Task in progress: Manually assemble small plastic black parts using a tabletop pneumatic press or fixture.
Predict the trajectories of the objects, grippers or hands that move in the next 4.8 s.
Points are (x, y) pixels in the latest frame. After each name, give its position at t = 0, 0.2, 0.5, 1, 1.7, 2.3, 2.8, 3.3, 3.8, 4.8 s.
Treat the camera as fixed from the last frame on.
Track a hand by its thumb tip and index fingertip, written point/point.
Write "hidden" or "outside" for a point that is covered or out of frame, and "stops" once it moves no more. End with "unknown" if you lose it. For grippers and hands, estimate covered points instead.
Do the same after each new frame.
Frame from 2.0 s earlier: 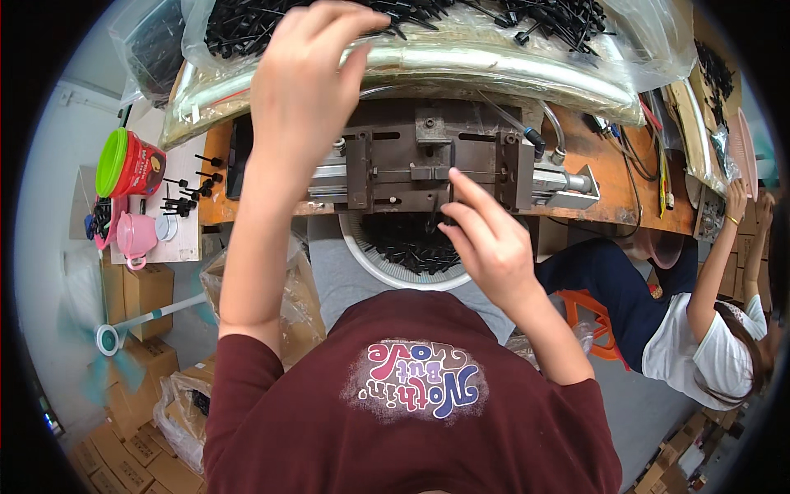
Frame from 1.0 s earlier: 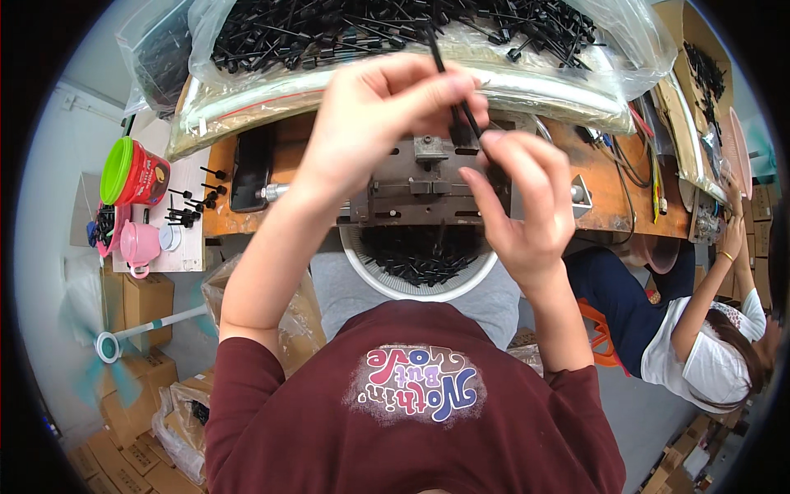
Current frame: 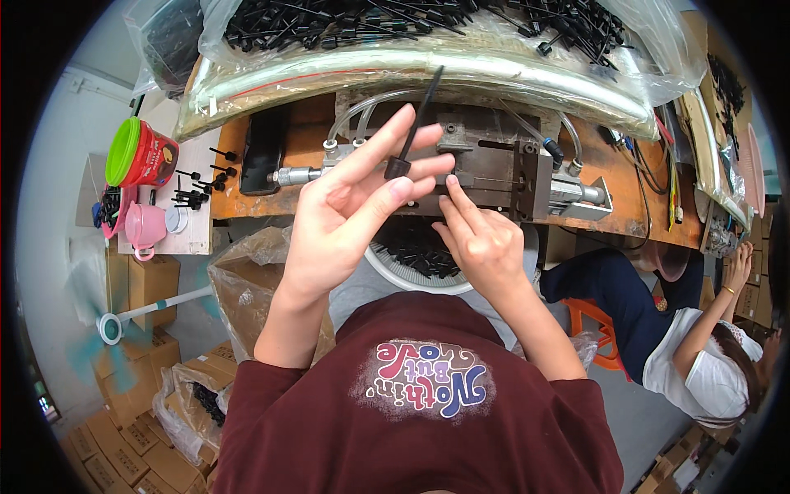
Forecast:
black plastic stem with cap: (412, 131) (422, 158) (425, 187) (456, 174) (465, 232) hidden hidden hidden hidden hidden
bunch of black plastic stems: hidden hidden hidden hidden (418, 27) (546, 27) (514, 147) (486, 191) (483, 208) (392, 199)
left hand: (409, 186)/(410, 114) (405, 211)/(410, 159) (419, 232)/(424, 202) (448, 234)/(454, 215) (463, 277)/(464, 252) (480, 266)/(485, 227) (478, 196)/(492, 152) (471, 207)/(474, 174) (462, 232)/(476, 201) (388, 187)/(412, 186)
right hand: (448, 227)/(450, 202) (448, 227)/(451, 203) (454, 229)/(455, 207) (487, 252)/(494, 226) (422, 28)/(435, 13) (528, 14)/(529, 11) (528, 128)/(509, 123) (497, 171)/(485, 169) (522, 156)/(508, 149) (461, 235)/(455, 211)

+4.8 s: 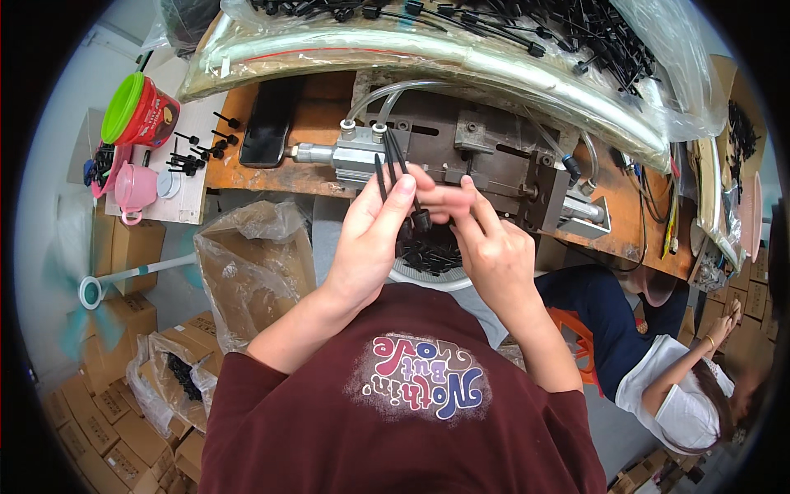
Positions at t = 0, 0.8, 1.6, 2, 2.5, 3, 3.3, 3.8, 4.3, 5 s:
bunch of black plastic stems: (405, 191) (406, 175) (421, 192) (432, 179) (449, 202) (471, 168) (469, 167) hidden hidden hidden
black plastic stem with cap: hidden (468, 170) (471, 213) hidden hidden hidden hidden hidden hidden hidden
bunch of black plastic stems: hidden hidden hidden (477, 21) (477, 21) (508, 23) (574, 36) (561, 128) (575, 123) (566, 134)
black plastic stem with cap: hidden hidden hidden hidden hidden hidden hidden (511, 165) (467, 176) (466, 187)
black plastic stem with cap: hidden hidden hidden hidden hidden hidden hidden hidden (550, 129) (489, 214)
left hand: (403, 178)/(428, 182) (400, 166)/(449, 171) (430, 197)/(456, 175) (429, 231)/(432, 152) (447, 244)/(454, 217) (453, 226)/(459, 216) (456, 230)/(457, 217) (485, 199)/(504, 151) (459, 237)/(457, 220) (476, 253)/(482, 226)
right hand: (464, 236)/(462, 211) (465, 234)/(462, 216) (458, 257)/(460, 240) (466, 229)/(464, 214) (521, 47)/(510, 16) (520, 34)/(513, 15) (574, 35)/(572, 24) (559, 130)/(545, 111) (576, 123)/(564, 106) (550, 137)/(540, 128)

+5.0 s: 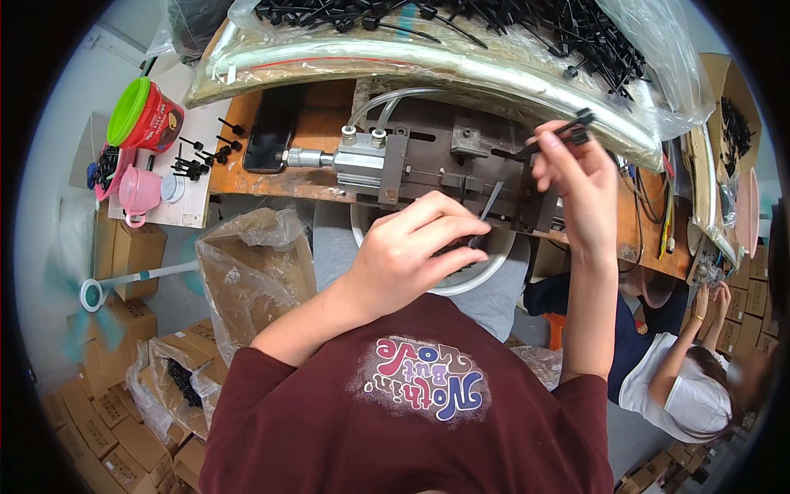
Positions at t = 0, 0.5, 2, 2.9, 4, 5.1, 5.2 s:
bunch of black plastic stems: (555, 135) (579, 157) (463, 207) hidden hidden hidden hidden
black plastic stem with cap: (485, 215) (465, 176) hidden hidden hidden hidden hidden
black plastic stem with cap: hidden hidden hidden (497, 202) (509, 238) (500, 244) (500, 244)
left hand: (474, 253)/(479, 226) (453, 234)/(456, 217) (408, 39)/(408, 32) (490, 218)/(489, 207) (469, 289)/(491, 270) (457, 285)/(480, 268) (457, 285)/(479, 267)
right hand: (542, 139)/(533, 132) (559, 155)/(559, 133) (470, 238)/(475, 223) (541, 169)/(509, 165) (548, 185)/(519, 199) (519, 214)/(516, 206) (523, 213)/(518, 206)

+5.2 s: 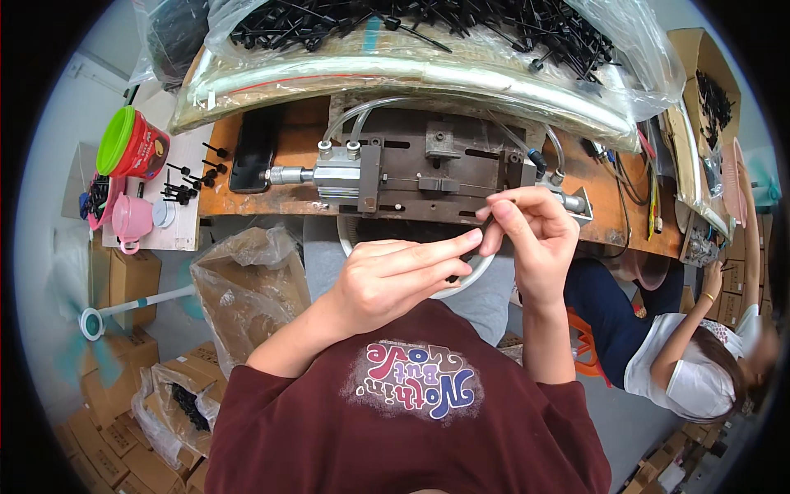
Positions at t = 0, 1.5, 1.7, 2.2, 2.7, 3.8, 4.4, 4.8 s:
black plastic stem with cap: (478, 240) (466, 222) (452, 201) (443, 173) hidden hidden hidden hidden
left hand: (441, 284)/(460, 264) (444, 266)/(453, 248) (437, 262)/(440, 241) (438, 231)/(441, 219) (468, 216)/(455, 207) outside (161, 338)/(188, 298) (354, 35)/(359, 21)
right hand: (497, 207)/(492, 201) (478, 187)/(468, 183) (476, 166)/(477, 158) (526, 59)/(539, 52) (541, 49)/(539, 40) (388, 145)/(409, 115) (362, 189)/(374, 159) (446, 229)/(451, 213)

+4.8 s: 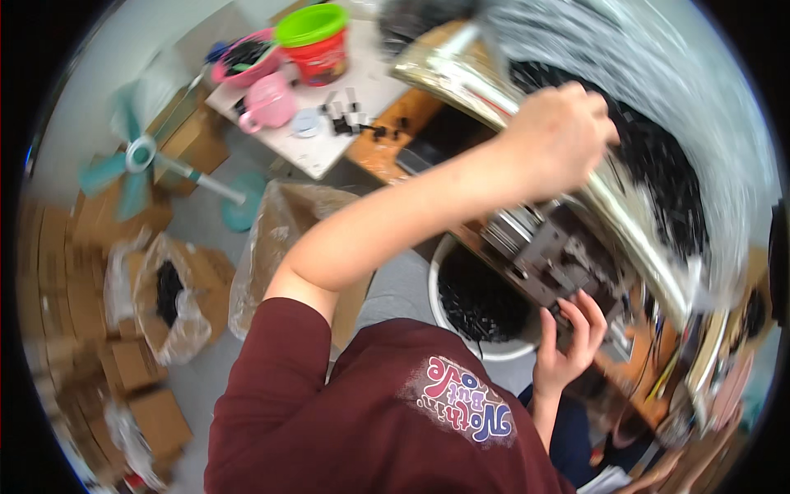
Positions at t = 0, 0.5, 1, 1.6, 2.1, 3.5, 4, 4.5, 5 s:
black plastic stem with cap: (564, 324) (549, 289) (558, 274) hidden hidden hidden hidden hidden hidden
black plastic stem with cap: hidden hidden (623, 191) (583, 272) (559, 275) hidden hidden hidden hidden
black plastic stem with cap: hidden hidden hidden hidden hidden (622, 187) (595, 218) (557, 276) (565, 278)
black plastic stem with cap: hidden hidden hidden hidden hidden (639, 199) (636, 198) (672, 255) (611, 298)
left hand: (599, 150)/(606, 143) (610, 156)/(609, 151) (620, 193)/(621, 185) (558, 296)/(577, 283) (528, 310)/(539, 301) (633, 205)/(636, 184) (585, 247)/(608, 224) (525, 310)/(538, 301) (548, 317)/(568, 298)
right hand: (547, 312)/(562, 303) (525, 320)/(534, 311) (533, 312)/(541, 302) (585, 295)/(596, 284) (676, 248)/(673, 229) (644, 200)/(642, 192) (648, 203)/(649, 188) (669, 258)/(673, 240) (602, 305)/(613, 281)

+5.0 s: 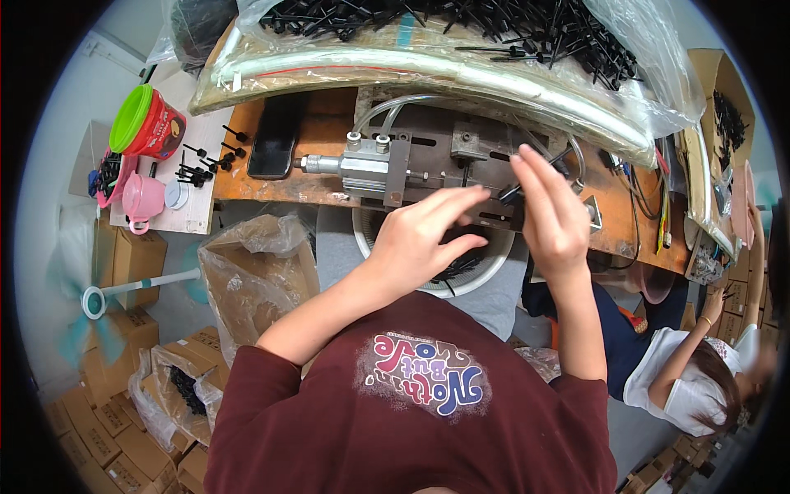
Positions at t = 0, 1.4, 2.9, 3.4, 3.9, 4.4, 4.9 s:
black plastic stem with cap: (531, 177) (472, 219) hidden hidden hidden hidden hidden
black plastic stem with cap: hidden hidden (552, 65) (497, 204) (482, 225) (487, 239) (485, 240)
left hand: (471, 234)/(481, 202) (490, 47)/(488, 44) (453, 234)/(457, 218) (479, 253)/(486, 228) (462, 273)/(476, 251) (456, 291)/(469, 265) (458, 289)/(472, 266)
right hand: (527, 189)/(521, 157) (474, 242)/(476, 227) (545, 79)/(543, 62) (490, 207)/(492, 207) (500, 206)/(487, 200) (524, 176)/(502, 186) (518, 186)/(496, 199)

